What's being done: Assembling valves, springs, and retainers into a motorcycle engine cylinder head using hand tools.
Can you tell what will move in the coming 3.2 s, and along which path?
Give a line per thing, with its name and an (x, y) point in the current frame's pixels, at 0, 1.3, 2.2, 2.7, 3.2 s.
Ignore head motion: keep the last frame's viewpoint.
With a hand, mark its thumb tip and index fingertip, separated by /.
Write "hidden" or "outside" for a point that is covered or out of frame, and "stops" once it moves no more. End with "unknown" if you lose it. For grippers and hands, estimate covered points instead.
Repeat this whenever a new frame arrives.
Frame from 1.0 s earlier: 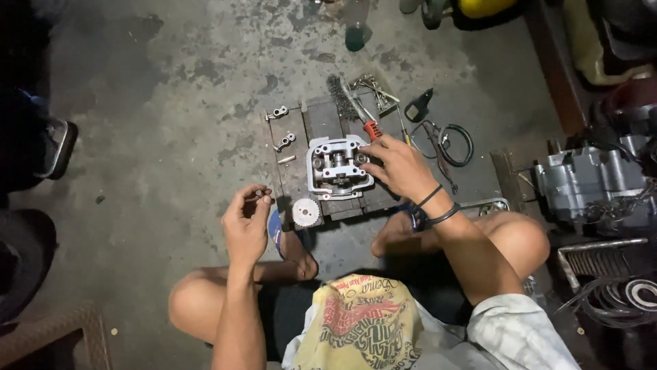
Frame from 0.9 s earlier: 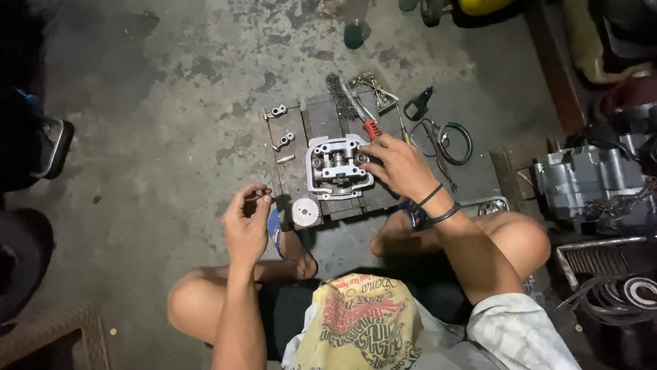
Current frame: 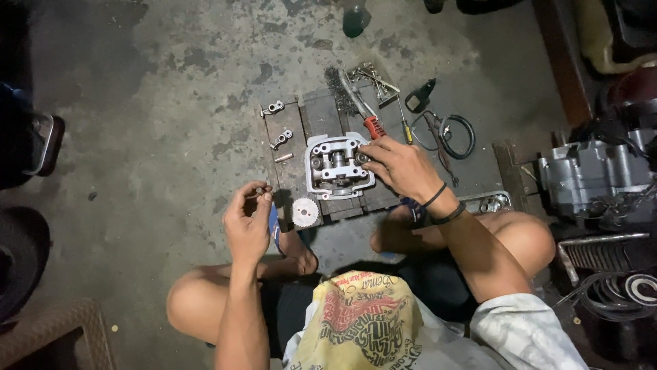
metal valve spring: (362, 157) (373, 152) (322, 117) (323, 116) hidden
small dark valve retainer: (261, 190) (270, 186) (269, 183) (248, 200) (228, 222)
left hand: (263, 194)/(261, 185) (271, 189)/(271, 180) (271, 186)/(270, 177) (253, 203)/(251, 192) (236, 223)/(231, 212)
right hand: (365, 163)/(360, 154) (373, 161)/(375, 146) (327, 122)/(326, 112) (336, 113)/(332, 94) (281, 124)/(272, 109)

